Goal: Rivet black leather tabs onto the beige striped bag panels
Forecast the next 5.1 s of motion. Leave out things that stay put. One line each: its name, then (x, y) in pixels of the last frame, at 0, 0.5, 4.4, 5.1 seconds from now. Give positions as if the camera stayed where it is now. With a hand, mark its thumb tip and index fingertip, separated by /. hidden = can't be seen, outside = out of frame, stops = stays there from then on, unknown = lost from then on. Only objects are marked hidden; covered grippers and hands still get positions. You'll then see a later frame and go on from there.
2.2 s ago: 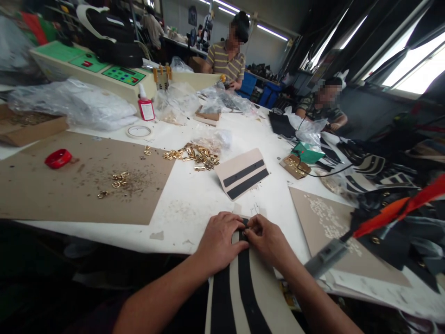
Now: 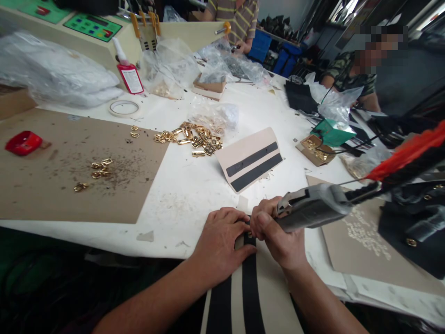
grey electric screwdriver on orange strap: (309, 208) (307, 220) hidden (363, 276)
beige striped bag panel with black back: (247, 292) (242, 291) outside (207, 258)
left hand: (256, 250)/(255, 234) (254, 255)/(254, 241) outside/(152, 297) (198, 242)/(199, 234)
right hand: (259, 215)/(263, 226) (253, 223)/(255, 234) unknown

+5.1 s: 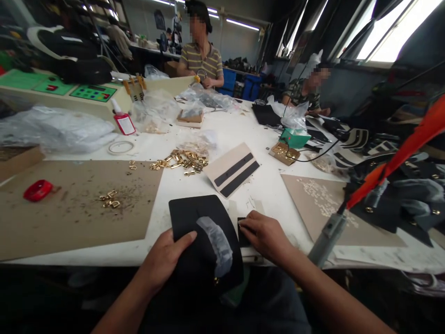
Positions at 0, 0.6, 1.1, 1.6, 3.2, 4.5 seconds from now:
beige striped bag panel with black back: (207, 243) (203, 244) (203, 243) (204, 245) outside (252, 264)
left hand: (198, 229)/(198, 230) (194, 231)/(198, 226) (195, 230)/(199, 226) (196, 230)/(199, 228) (272, 286)/(254, 255) (239, 219)/(239, 214)
right hand: (244, 228)/(238, 228) (243, 233)/(237, 232) (243, 230)/(240, 231) (244, 231)/(241, 228) (299, 287)/(276, 288) (249, 220)/(249, 225)

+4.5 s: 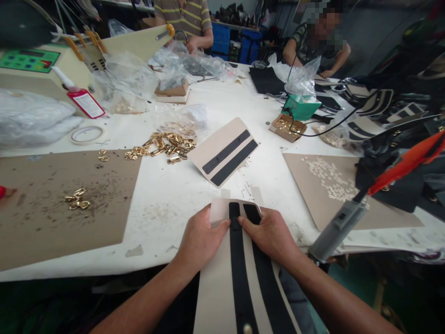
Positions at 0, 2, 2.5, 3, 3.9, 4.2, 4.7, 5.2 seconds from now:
grey electric screwdriver on orange strap: (337, 231) (337, 231) (337, 231) (337, 231) (337, 231) (337, 231) (370, 224) (281, 194)
beige striped bag panel with black back: (243, 274) (254, 245) (244, 289) (237, 288) (239, 281) (244, 280) (243, 287) (236, 279)
small round metal rivet: (248, 328) hidden (242, 331) outside outside (240, 323) (241, 329) (237, 328)
left hand: (228, 218)/(228, 210) (243, 226)/(238, 217) (236, 235)/(235, 225) (231, 236)/(228, 227) (232, 233)/(231, 224) (237, 228)/(237, 220) (235, 234)/(236, 225) (235, 233)/(232, 224)
right hand: (242, 217)/(242, 222) (372, 206)/(371, 211) (356, 246)/(346, 243) (234, 227)/(234, 231) (251, 225)/(247, 220) (352, 252)/(354, 241) (335, 230)/(325, 209) (233, 202)/(235, 192)

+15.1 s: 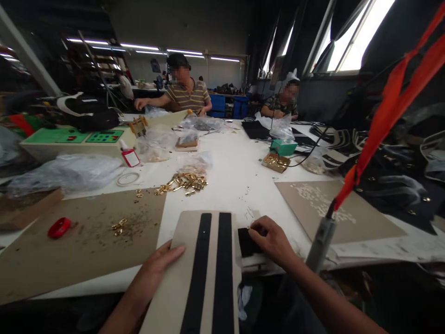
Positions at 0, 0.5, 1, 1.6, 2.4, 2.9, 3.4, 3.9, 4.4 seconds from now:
beige striped bag panel: (202, 274) (202, 266) (201, 268) (199, 268) (198, 269) (199, 266) (200, 262) (200, 261) (203, 266)
gold metal ring fitting: (249, 229) (242, 233) (242, 234) hidden hidden (241, 237) stops
left hand: (189, 249)/(190, 238) (193, 235)/(195, 226) (190, 237)/(193, 225) (189, 237)/(193, 226) (189, 236)/(192, 225) (189, 236)/(193, 224) (190, 235)/(194, 224) (190, 234)/(193, 225) (192, 238)/(193, 227)
right hand: (251, 229)/(252, 232) (251, 237)/(249, 232) (246, 236)/(244, 235) (242, 237)/(238, 233) (241, 237)/(238, 239) (244, 234)/(239, 234) (245, 234)/(238, 233) (240, 237)/(236, 230) (243, 239)/(240, 236)

